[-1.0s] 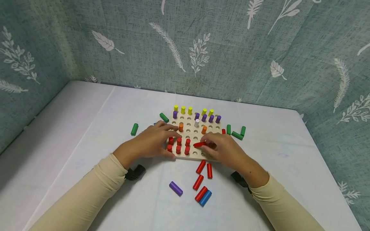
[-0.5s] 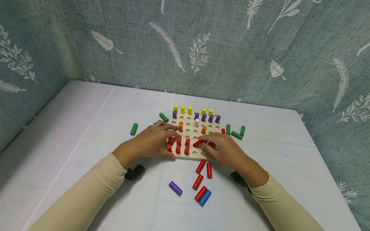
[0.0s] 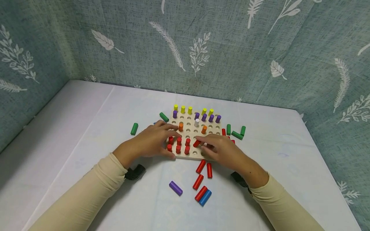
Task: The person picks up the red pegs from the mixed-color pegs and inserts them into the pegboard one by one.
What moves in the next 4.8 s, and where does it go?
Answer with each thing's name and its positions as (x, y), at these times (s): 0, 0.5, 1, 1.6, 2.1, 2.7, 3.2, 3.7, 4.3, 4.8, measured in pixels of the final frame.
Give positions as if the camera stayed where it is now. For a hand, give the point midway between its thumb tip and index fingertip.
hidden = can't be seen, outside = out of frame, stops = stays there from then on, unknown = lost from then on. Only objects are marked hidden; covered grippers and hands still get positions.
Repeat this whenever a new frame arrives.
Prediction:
right hand: (193, 144) (193, 144) (194, 145) (195, 147) (195, 156) (194, 166) (194, 168) (194, 168) (194, 168) (194, 165)

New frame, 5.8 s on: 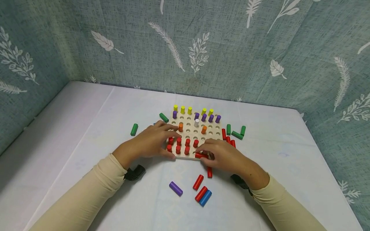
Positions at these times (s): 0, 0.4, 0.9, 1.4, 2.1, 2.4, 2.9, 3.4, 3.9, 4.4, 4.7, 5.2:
right hand: (193, 157) (193, 156) (192, 152) (192, 152) (193, 152) (192, 153) (192, 153) (192, 153) (191, 152) (190, 164) (190, 176) (191, 184)

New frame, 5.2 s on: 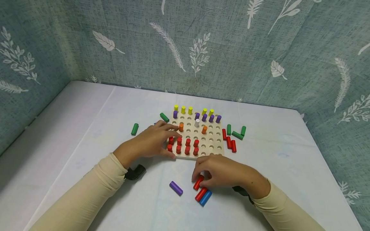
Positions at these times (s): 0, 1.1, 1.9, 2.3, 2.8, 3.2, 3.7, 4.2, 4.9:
red peg: (198, 183) (197, 177) (200, 153) (206, 150) (206, 147) stops
right hand: (191, 184) (189, 179) (194, 155) (199, 151) (200, 148) stops

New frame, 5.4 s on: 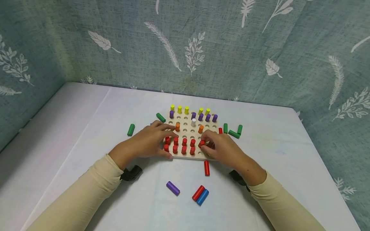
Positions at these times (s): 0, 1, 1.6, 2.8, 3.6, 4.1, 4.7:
red peg: (198, 193) (198, 193) (198, 193) (197, 193) (192, 189) stops
right hand: (196, 145) (195, 146) (189, 168) (190, 190) (185, 189) stops

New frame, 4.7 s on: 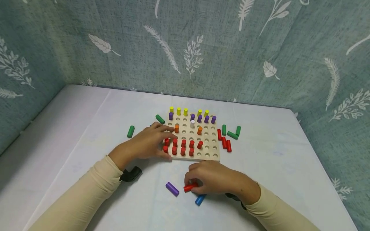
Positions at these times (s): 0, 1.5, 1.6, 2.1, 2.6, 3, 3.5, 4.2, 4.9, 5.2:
red peg: (191, 187) (197, 159) (198, 158) (201, 154) stops
right hand: (184, 189) (189, 161) (190, 159) (194, 157) (194, 156) (194, 156) (193, 155) (195, 153) (200, 149) (206, 144)

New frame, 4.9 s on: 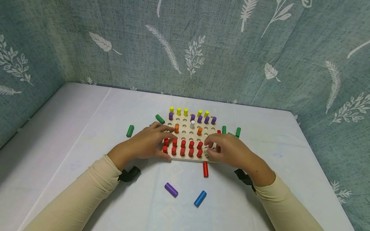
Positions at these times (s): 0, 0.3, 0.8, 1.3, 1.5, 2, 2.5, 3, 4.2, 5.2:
red peg: (224, 142) (224, 142) (224, 142) (224, 142) (224, 142) (224, 142) (224, 143) (224, 143) (220, 141) (210, 143)
right hand: (200, 150) (206, 145) (214, 140) (217, 141) (218, 142) (218, 143) (218, 144) (217, 145) (212, 139) (205, 144)

